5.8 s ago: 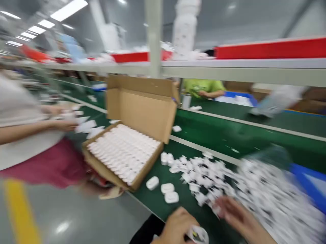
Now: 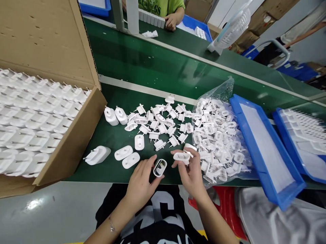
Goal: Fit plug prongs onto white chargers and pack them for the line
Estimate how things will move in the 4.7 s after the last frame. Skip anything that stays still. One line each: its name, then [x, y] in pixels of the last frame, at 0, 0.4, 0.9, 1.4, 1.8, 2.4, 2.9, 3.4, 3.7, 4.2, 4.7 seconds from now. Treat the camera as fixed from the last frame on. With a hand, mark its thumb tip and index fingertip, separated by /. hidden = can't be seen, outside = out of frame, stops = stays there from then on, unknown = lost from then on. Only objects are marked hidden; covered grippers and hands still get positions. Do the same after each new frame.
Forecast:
white charger body: [160, 167] [165, 168] [165, 169] [166, 168] [149, 155] stops
white charger body: [191, 148] [191, 148] [191, 148] [191, 148] [190, 151] [172, 166] [166, 167] [171, 170] stops
white plug prong cap: [182, 157] [184, 160] [166, 168] [167, 167] [149, 154] stops
white plug prong cap: [174, 141] [174, 141] [174, 141] [174, 141] [174, 141] [174, 141] [176, 141] [191, 148] [188, 162] [179, 171] [172, 172]
left hand: [160, 174]/[158, 156] [161, 175]/[166, 154] [164, 171]/[168, 164] [163, 173]/[166, 168] [155, 185]/[161, 171] [168, 170]/[173, 160] [165, 172]/[166, 157] [171, 176]/[168, 154] [166, 175]/[169, 162] [167, 175]/[168, 166] [167, 175]/[169, 167]
right hand: [180, 161]/[182, 149] [183, 164]/[184, 155] [173, 172]/[166, 166] [173, 172]/[166, 165] [179, 158]/[185, 143] [190, 164]/[193, 148] [179, 147]/[172, 140] [194, 147]/[190, 147] [188, 159]/[187, 153] [182, 174]/[177, 169] [175, 175]/[169, 171]

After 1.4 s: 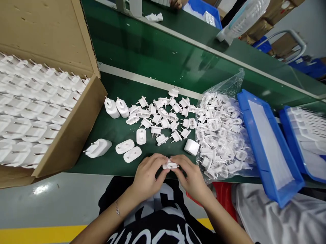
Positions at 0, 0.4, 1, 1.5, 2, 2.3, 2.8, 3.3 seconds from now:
white charger body: [170, 165] [152, 151] stops
white charger body: [192, 147] [193, 148] [174, 162] [168, 163] [172, 166] [172, 168] stops
white plug prong cap: [171, 165] [152, 150] stops
white plug prong cap: [176, 136] [176, 136] [176, 136] [178, 137] [195, 144] [190, 159] [181, 167] [173, 168]
left hand: [165, 169]/[168, 164] [155, 180]/[162, 167] [169, 165]/[175, 156] [167, 167]/[168, 152] [172, 171]/[170, 149] [167, 170]/[170, 158] [168, 170]/[170, 161] [169, 171]/[170, 163]
right hand: [174, 168]/[168, 161] [181, 154]/[188, 139] [193, 160]/[197, 144] [181, 142]/[174, 136] [198, 143]/[192, 143] [191, 155]/[190, 149] [184, 170]/[180, 165] [177, 171]/[171, 167]

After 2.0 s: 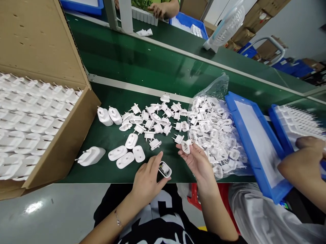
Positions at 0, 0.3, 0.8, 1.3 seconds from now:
white plug prong cap: [186, 146] [183, 161] [173, 170] [166, 171]
left hand: [167, 175]/[163, 153] [162, 174]/[164, 162] [162, 174]/[164, 165] [163, 174]/[164, 166]
right hand: [188, 145]/[184, 145] [183, 157]/[182, 152] [176, 172]/[172, 168] [170, 174]/[163, 170]

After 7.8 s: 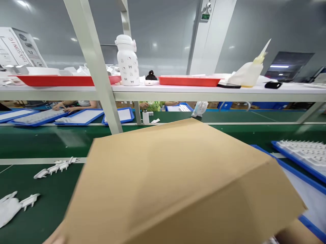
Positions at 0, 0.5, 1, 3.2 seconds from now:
cardboard box of white chargers: hidden hidden [191, 132] [204, 131]

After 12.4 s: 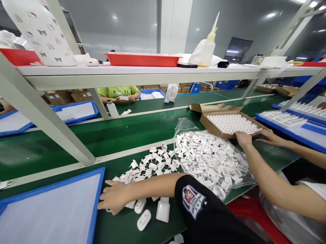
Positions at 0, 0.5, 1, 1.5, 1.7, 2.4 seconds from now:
blue tray with white liner: [48, 217] [58, 204] stops
white charger body: hidden hidden hidden [141, 182] [127, 201] [186, 235]
white plug prong cap: hidden hidden [164, 146] [164, 146] [153, 149] [180, 180]
right hand: [110, 210]/[106, 211] [136, 179]/[132, 169] [167, 147]/[163, 142] [155, 148]/[153, 146] [153, 149]/[154, 148] [179, 179]/[179, 180]

